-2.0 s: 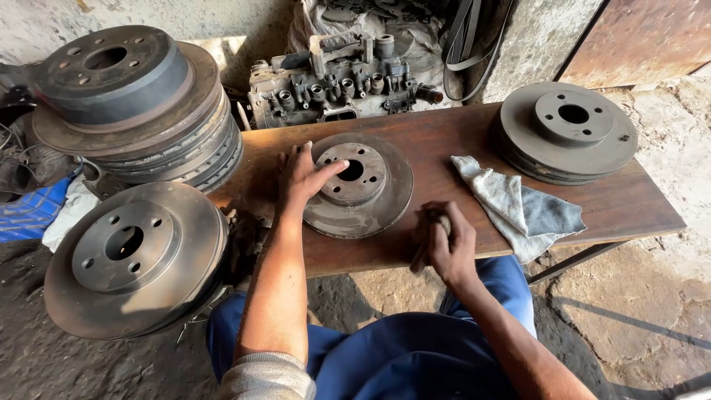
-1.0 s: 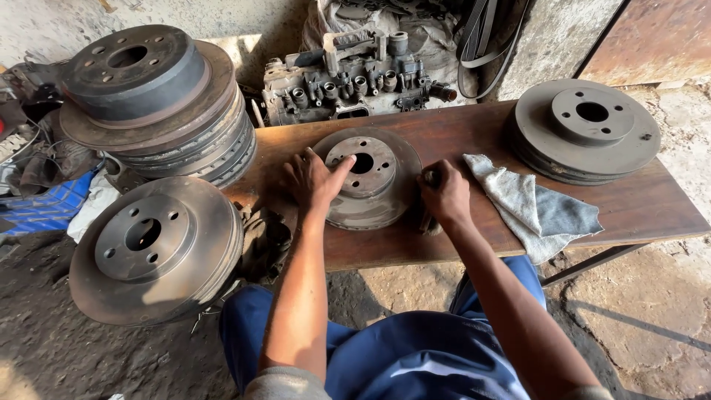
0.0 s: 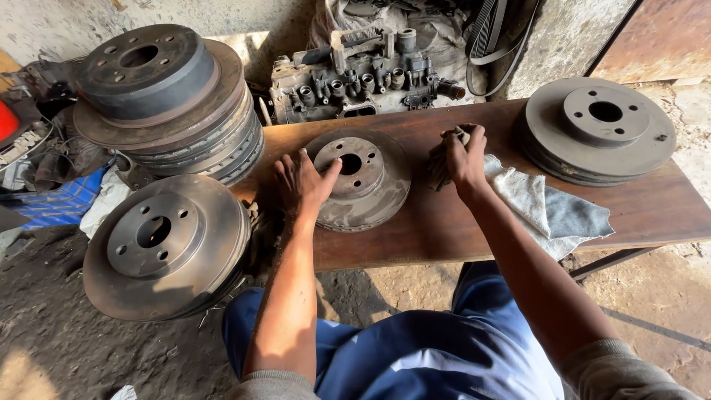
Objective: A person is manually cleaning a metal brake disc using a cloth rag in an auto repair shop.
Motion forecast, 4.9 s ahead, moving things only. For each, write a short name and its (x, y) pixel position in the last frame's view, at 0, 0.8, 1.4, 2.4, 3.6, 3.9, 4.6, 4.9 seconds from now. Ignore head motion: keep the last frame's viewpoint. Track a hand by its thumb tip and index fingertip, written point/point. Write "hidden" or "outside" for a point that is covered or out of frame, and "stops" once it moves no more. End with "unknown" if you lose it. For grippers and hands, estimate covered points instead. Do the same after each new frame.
dirty brown cloth rag: (447, 153) (389, 140) (397, 162) (409, 205) (409, 189) (404, 209) (415, 194) (410, 166)
right hand: (452, 139)/(464, 136) (399, 153)/(383, 122) (396, 169)/(392, 149) (402, 199)/(398, 177) (403, 192)/(399, 163) (403, 223)/(397, 189) (403, 188)/(412, 172) (401, 166)/(404, 153)

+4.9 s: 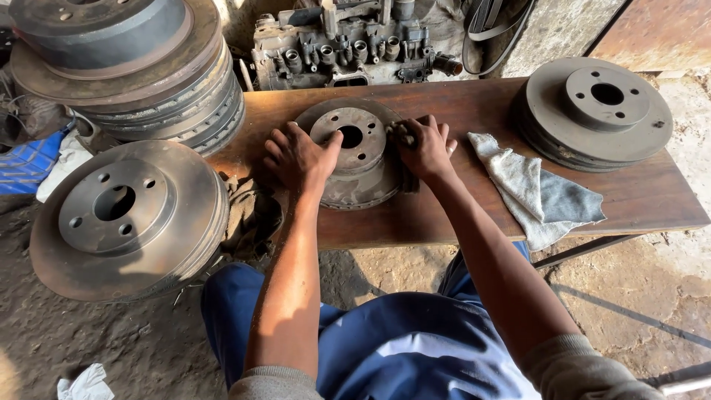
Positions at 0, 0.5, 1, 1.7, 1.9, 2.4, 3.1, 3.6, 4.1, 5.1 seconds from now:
dirty brown cloth rag: (404, 144) (401, 153) (391, 188) (387, 197) (398, 181) (400, 139) (401, 131) (389, 173) (421, 170) (397, 95)
right hand: (396, 143)/(399, 129) (394, 157)/(391, 143) (382, 185)/(378, 169) (378, 196)/(376, 192) (397, 171)/(392, 160) (386, 171)/(384, 152) (388, 163)/(388, 138) (373, 207)/(371, 184) (433, 154)/(443, 147) (401, 96)/(392, 79)

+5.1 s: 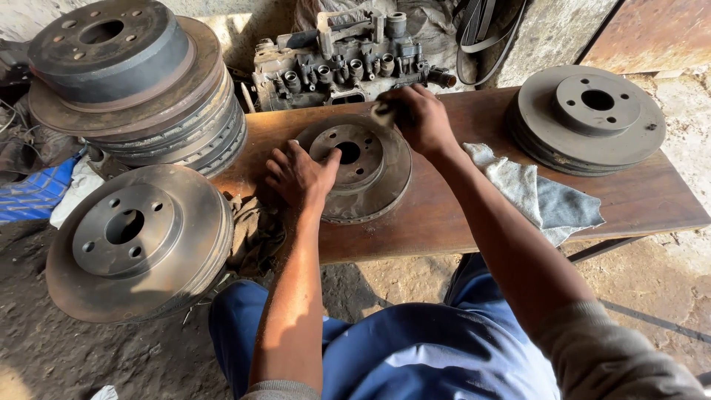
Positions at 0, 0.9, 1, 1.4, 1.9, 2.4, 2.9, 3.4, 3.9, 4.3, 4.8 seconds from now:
small metal brake disc: (351, 167) (351, 169) (351, 169) (352, 167) (350, 167) (352, 166) (372, 168) (374, 169) (367, 170) stops
dirty brown cloth rag: (389, 111) (389, 148) (389, 153) (381, 184) (415, 162) (393, 169) (417, 145) (415, 143) (400, 133) (401, 136) (416, 143)
left hand: (338, 153)/(294, 148) (337, 156)/(294, 150) (338, 156)/(293, 149) (337, 155)/(293, 148) (335, 155)/(293, 149) (338, 145)/(294, 149) (351, 163)/(315, 172) (365, 151)/(323, 135) (358, 153)/(315, 141) stops
right hand: (393, 112)/(383, 96) (397, 160)/(391, 146) (394, 169)/(390, 151) (384, 199)/(381, 179) (420, 174)/(420, 155) (402, 170)/(398, 160) (426, 143)/(413, 134) (422, 139)/(412, 131) (402, 128)/(393, 122) (405, 155)/(389, 135) (407, 163)/(397, 151)

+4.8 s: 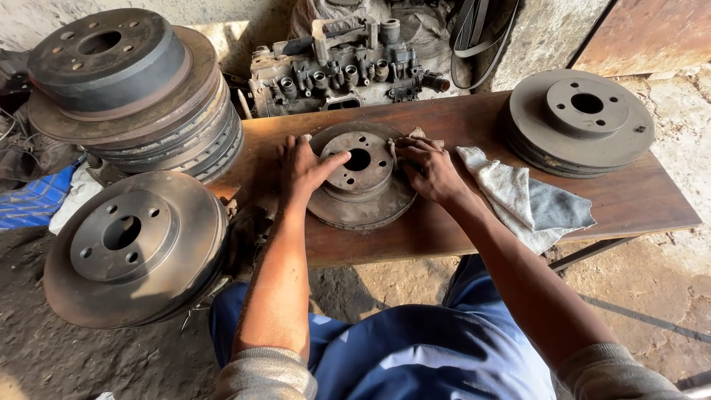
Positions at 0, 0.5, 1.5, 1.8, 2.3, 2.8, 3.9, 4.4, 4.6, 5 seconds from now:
dirty brown cloth rag: (409, 146) (408, 168) (405, 177) (400, 153) (397, 152) (397, 179) (418, 190) (431, 177) (418, 179) (419, 169)
right hand: (401, 166)/(391, 154) (406, 188)/(397, 175) (407, 173)/(397, 164) (394, 146)/(388, 142) (394, 155)/(389, 143) (403, 185)/(400, 170) (421, 189)/(423, 176) (438, 161)/(440, 162) (389, 206)/(391, 190) (393, 191)/(397, 189)

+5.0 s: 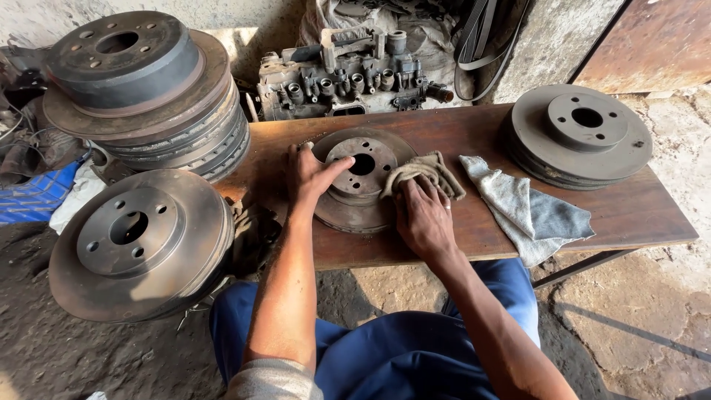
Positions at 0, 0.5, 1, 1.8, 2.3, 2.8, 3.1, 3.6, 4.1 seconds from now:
dirty brown cloth rag: (423, 176) (409, 138) (402, 133) (411, 169) (408, 171) (412, 141) (405, 140) (411, 168) (394, 186)
right hand: (397, 196)/(401, 194) (406, 169)/(398, 129) (403, 169)/(394, 145) (381, 203)/(396, 190) (387, 200)/(399, 184) (404, 169)/(412, 148) (405, 161)/(407, 150) (389, 196)/(401, 183) (363, 212)/(376, 199)

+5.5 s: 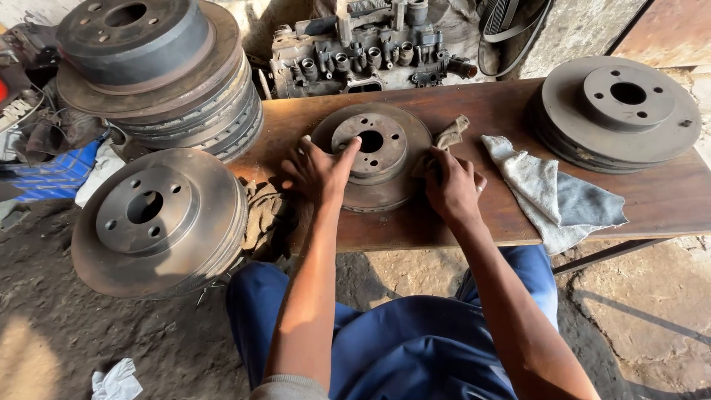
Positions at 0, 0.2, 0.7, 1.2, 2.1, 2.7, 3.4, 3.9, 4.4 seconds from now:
dirty brown cloth rag: (442, 141) (438, 127) (425, 103) (406, 100) (417, 117) (419, 145) (380, 207) (419, 178) (421, 148)
left hand: (358, 143)/(310, 144) (355, 146)/(314, 150) (373, 159)/(336, 166) (362, 141)/(328, 129) (361, 143)/(330, 131) stops
right hand: (431, 174)/(432, 150) (427, 159)/(425, 141) (423, 128)/(421, 112) (413, 126)/(410, 109) (416, 153)/(411, 135) (407, 185)/(404, 172) (396, 216)/(397, 200) (400, 194)/(409, 172) (414, 163)/(420, 135)

